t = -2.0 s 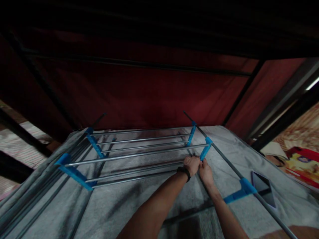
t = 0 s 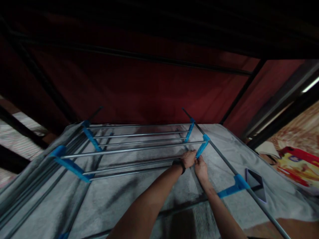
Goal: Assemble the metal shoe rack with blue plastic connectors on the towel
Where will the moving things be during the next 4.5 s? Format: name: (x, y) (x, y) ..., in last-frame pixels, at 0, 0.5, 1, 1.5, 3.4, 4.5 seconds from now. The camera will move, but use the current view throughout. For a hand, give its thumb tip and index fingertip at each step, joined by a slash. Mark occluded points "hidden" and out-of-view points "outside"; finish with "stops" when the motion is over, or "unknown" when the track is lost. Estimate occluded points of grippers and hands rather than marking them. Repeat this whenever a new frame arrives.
metal shoe rack frame with blue connectors: (143, 149) (152, 149) (142, 148) (144, 148) hidden (145, 150)
left hand: (195, 160)/(197, 156) (147, 179)/(152, 173) (151, 176)/(156, 171) (159, 169)/(164, 166) (155, 173)/(165, 167) (158, 174)/(162, 167)
right hand: (195, 160)/(194, 157) (194, 176)/(196, 170) (196, 173)/(196, 167) (197, 172)/(195, 162) unknown

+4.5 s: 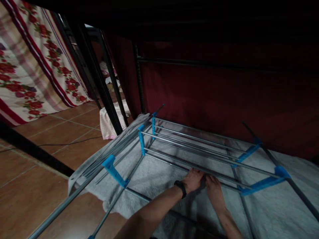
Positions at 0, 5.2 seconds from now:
left hand: (201, 179)/(206, 175) (152, 159)/(150, 156)
right hand: (208, 184)/(201, 179) (196, 176)/(191, 172)

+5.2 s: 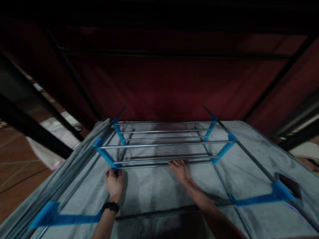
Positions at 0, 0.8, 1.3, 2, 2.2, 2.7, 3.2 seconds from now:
left hand: (122, 171)/(119, 168) (160, 166)/(164, 164) (161, 166)/(164, 165) (160, 167)/(165, 165) (161, 167)/(166, 165) (166, 169)/(167, 165) (166, 169)/(167, 166)
right hand: (172, 167)/(168, 165) (186, 167)/(182, 164) unknown

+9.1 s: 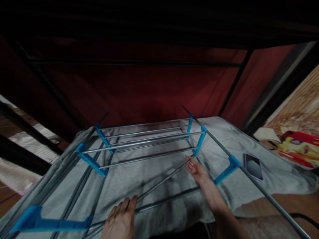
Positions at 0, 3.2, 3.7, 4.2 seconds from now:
silver metal rod: (150, 191) (152, 165) stops

